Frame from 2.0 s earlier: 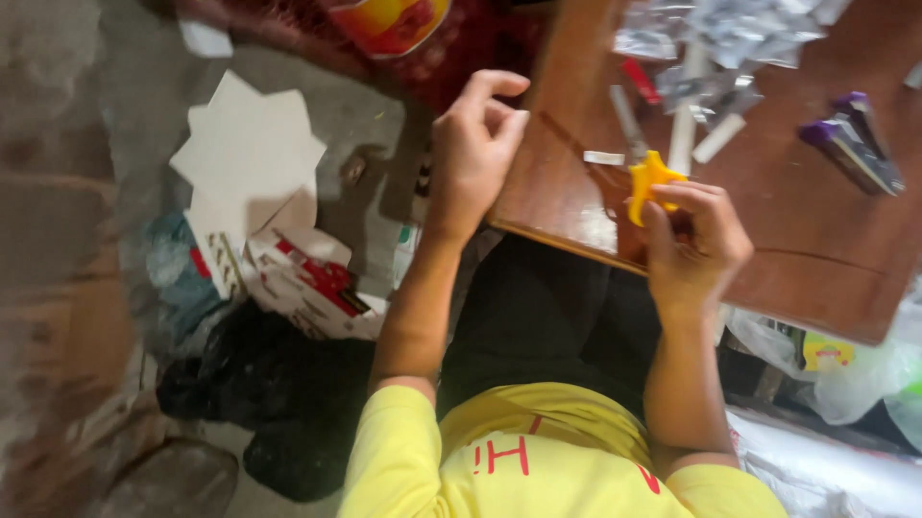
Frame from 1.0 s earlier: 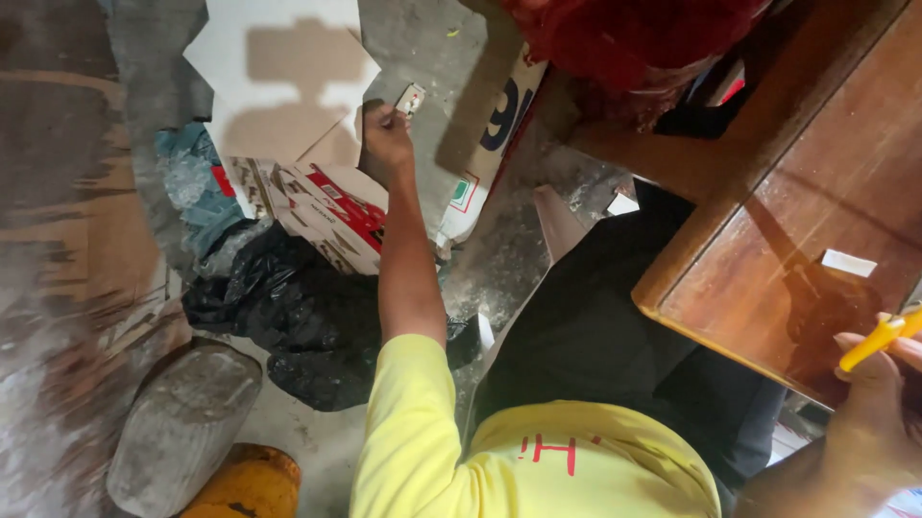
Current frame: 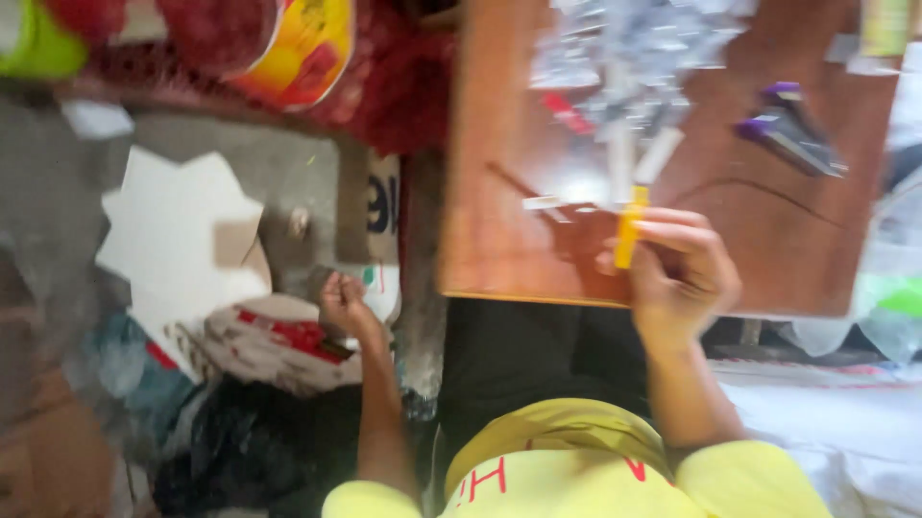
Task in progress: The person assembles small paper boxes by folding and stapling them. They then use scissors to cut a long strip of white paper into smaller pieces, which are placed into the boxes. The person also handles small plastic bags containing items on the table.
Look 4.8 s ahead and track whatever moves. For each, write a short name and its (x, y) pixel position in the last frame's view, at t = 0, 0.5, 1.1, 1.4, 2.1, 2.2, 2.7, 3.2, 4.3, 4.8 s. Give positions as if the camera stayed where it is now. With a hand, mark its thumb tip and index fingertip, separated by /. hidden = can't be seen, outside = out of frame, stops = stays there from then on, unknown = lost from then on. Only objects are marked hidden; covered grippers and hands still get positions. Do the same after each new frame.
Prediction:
yellow-handled scissors: (631, 223) (604, 213) (605, 201) (603, 215) (602, 225) stops
long white paper strip: (619, 108) (619, 108) (619, 108) (619, 108) (619, 108) (619, 108) (619, 108) (619, 108) (619, 108) (649, 87)
purple and metal stapler: (789, 132) (789, 132) (789, 132) (789, 132) (785, 134) (774, 133) (788, 150) (823, 169) stops
left hand: (345, 279)/(337, 276) (629, 312)/(610, 247) (626, 286)/(604, 230) (618, 290)/(599, 238) (616, 296)/(607, 255) (623, 288)/(613, 247) (638, 167)/(636, 125) outside outside outside
right hand: (611, 237)/(629, 234) (643, 258)/(652, 259) (650, 248)/(653, 236) (635, 275)/(644, 253) (772, 175)/(854, 103) (781, 166)/(831, 113) (781, 177)/(845, 117) (727, 229)/(741, 210) (735, 231)/(740, 211) (710, 250)/(726, 219)

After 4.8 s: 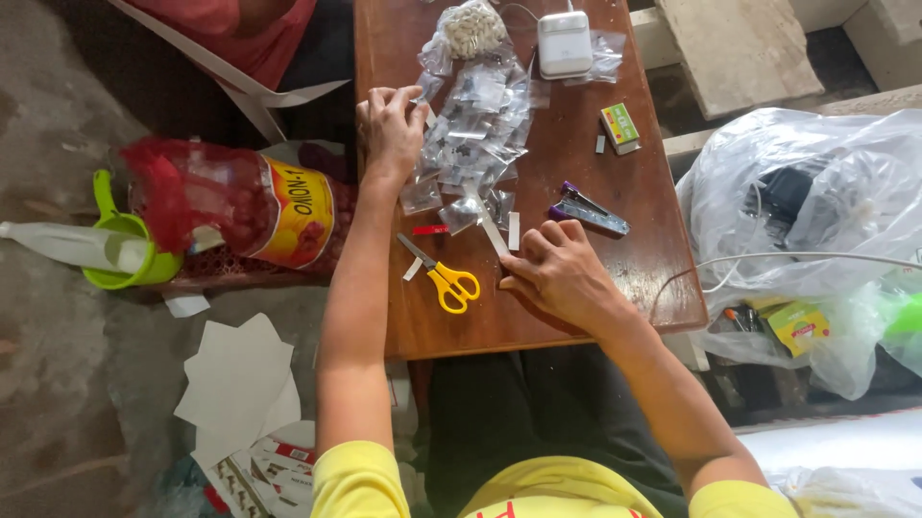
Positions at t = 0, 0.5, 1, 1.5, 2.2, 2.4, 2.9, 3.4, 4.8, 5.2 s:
long white paper strip: (470, 194) (477, 217) (501, 257) (615, 394) (556, 281) (540, 242) (409, 84) (376, 34) (482, 29) (513, 74)
left hand: (424, 106)/(422, 94) (481, 231)/(479, 194) (524, 270)/(525, 233) (529, 267)/(536, 225) (556, 401)/(587, 371) (561, 349)/(568, 339) (476, 211)/(483, 211) (433, 99)/(441, 96) (523, 142)/(517, 147) (531, 143)/(524, 151)
right hand: (496, 280)/(501, 258) (513, 328)/(518, 305) (563, 371)/(562, 371) outside (590, 448)/(612, 447) (550, 391)/(557, 398) (641, 165)/(620, 176) (667, 56)/(667, 48) (651, 98)/(642, 100) (613, 141)/(632, 112)

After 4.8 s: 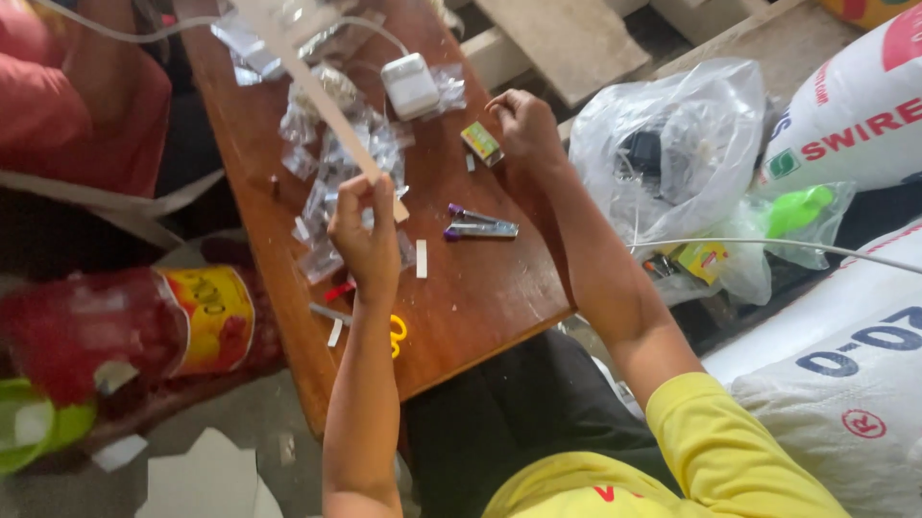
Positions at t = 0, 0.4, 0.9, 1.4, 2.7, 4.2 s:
long white paper strip: (317, 94) (360, 124) (356, 114) (328, 104) (306, 94) (286, 197)
small green and yellow staple box: (481, 142) (479, 135) (446, 133) (393, 180) (467, 126) (478, 142)
left hand: (384, 182)/(382, 188) (393, 181)/(391, 189) (396, 178)/(394, 189) (350, 176)/(369, 156) (373, 181)/(369, 155) (292, 208)/(288, 201)
right hand: (496, 109)/(490, 112) (480, 153)/(486, 124) (457, 145)/(452, 104) (399, 201)/(402, 151) (479, 142)/(476, 121) (467, 148)/(458, 131)

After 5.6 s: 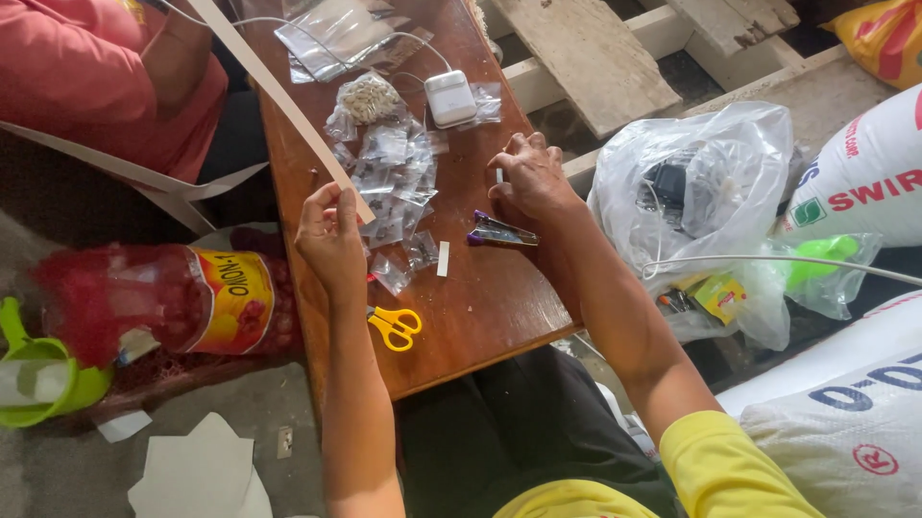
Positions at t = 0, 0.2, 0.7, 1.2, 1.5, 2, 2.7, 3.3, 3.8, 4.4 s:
long white paper strip: (274, 94) (250, 113) (223, 215) (310, 210) (315, 175) (366, 144) (408, 146) (386, 161) (409, 147) (432, 142)
small clear plastic bag: (390, 273) (390, 273) (390, 273) (390, 273) (389, 267) (429, 210) (443, 225) (441, 209) (433, 223) (451, 215)
left hand: (352, 190)/(343, 185) (325, 192)/(315, 188) (235, 227)/(232, 219) (292, 203)/(291, 201) (333, 194)/(305, 182) (405, 223)/(403, 200) (419, 217)/(417, 217) (378, 209)/(413, 200) (390, 216)/(423, 192) (440, 219)/(426, 191)
right hand: (492, 194)/(493, 175) (492, 197)/(493, 178) (486, 197)/(480, 172) (383, 268)/(411, 248) (393, 270)/(407, 265) (444, 197)/(443, 185) (443, 201)/(437, 194) (440, 201)/(443, 200) (429, 222)/(434, 221) (438, 200)/(443, 197)

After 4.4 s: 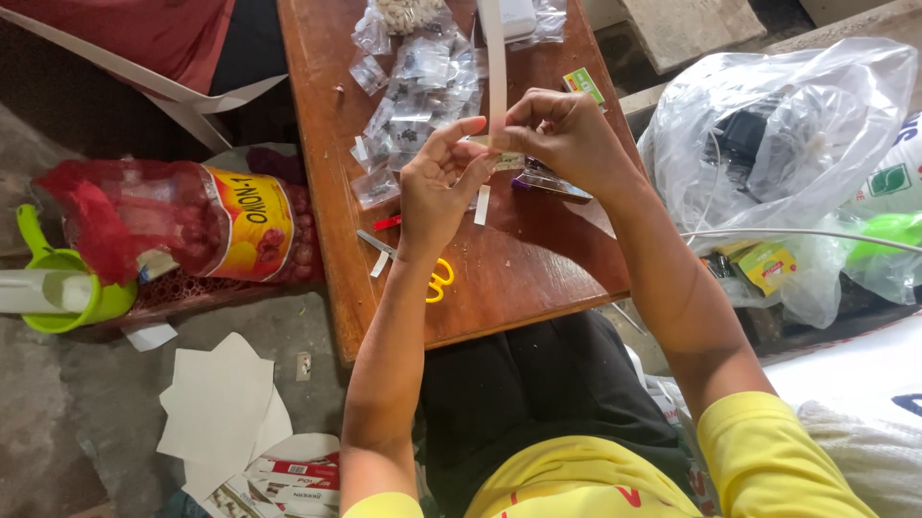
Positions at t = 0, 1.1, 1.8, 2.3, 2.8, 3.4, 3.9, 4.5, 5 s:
yellow-handled scissors: (435, 275) (435, 275) (435, 275) (435, 275) (435, 275) (435, 275) (435, 275) (435, 275) (409, 270)
long white paper strip: (496, 60) (491, 57) (495, 55) (483, 41) (477, 49) (534, 35) (468, 21) (337, 40) (332, 121)
small clear plastic bag: (504, 155) (513, 157) (509, 155) (507, 159) (511, 160) (448, 167) hidden hidden hidden
left hand: (495, 159)/(481, 123) (499, 161)/(493, 130) (495, 155)/(497, 149) (493, 156)/(495, 150) (498, 157)/(499, 155) (446, 169)/(447, 171) (472, 169)/(471, 154) (424, 124)/(415, 128) (326, 129)/(329, 131)
right hand: (493, 136)/(500, 133) (500, 138)/(510, 131) (501, 124)/(507, 124) (504, 135)/(498, 113) (503, 139)/(488, 114) (531, 88)/(542, 85) (496, 134)/(496, 127) (529, 99)/(540, 101) (426, 281)/(426, 269)

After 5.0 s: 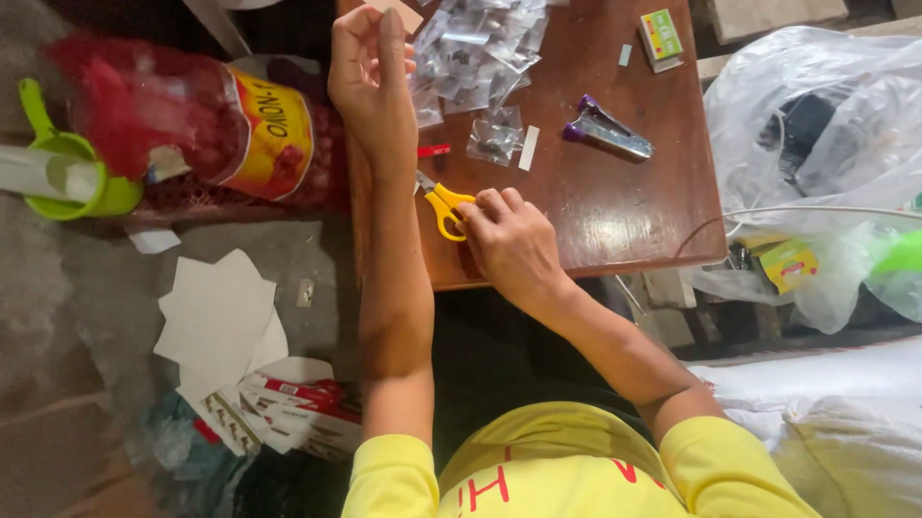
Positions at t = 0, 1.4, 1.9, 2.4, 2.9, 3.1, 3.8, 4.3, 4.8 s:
yellow-handled scissors: (444, 203) (501, 345) (468, 367) stops
long white paper strip: (396, 11) (382, 157) (380, 218) (405, 236) stops
left hand: (390, 20)/(390, 25) (430, 260)/(426, 244) (428, 298)/(417, 282) (441, 310)/(431, 296) (444, 312)/(436, 304) (443, 314)/(436, 306) (443, 316)/(436, 307) (452, 322)/(444, 313) (434, 307)/(435, 309)
right hand: (461, 217)/(463, 204) (503, 363)/(488, 313) (482, 388)/(469, 346) (476, 385)/(465, 345) (475, 382)/(469, 345) stops

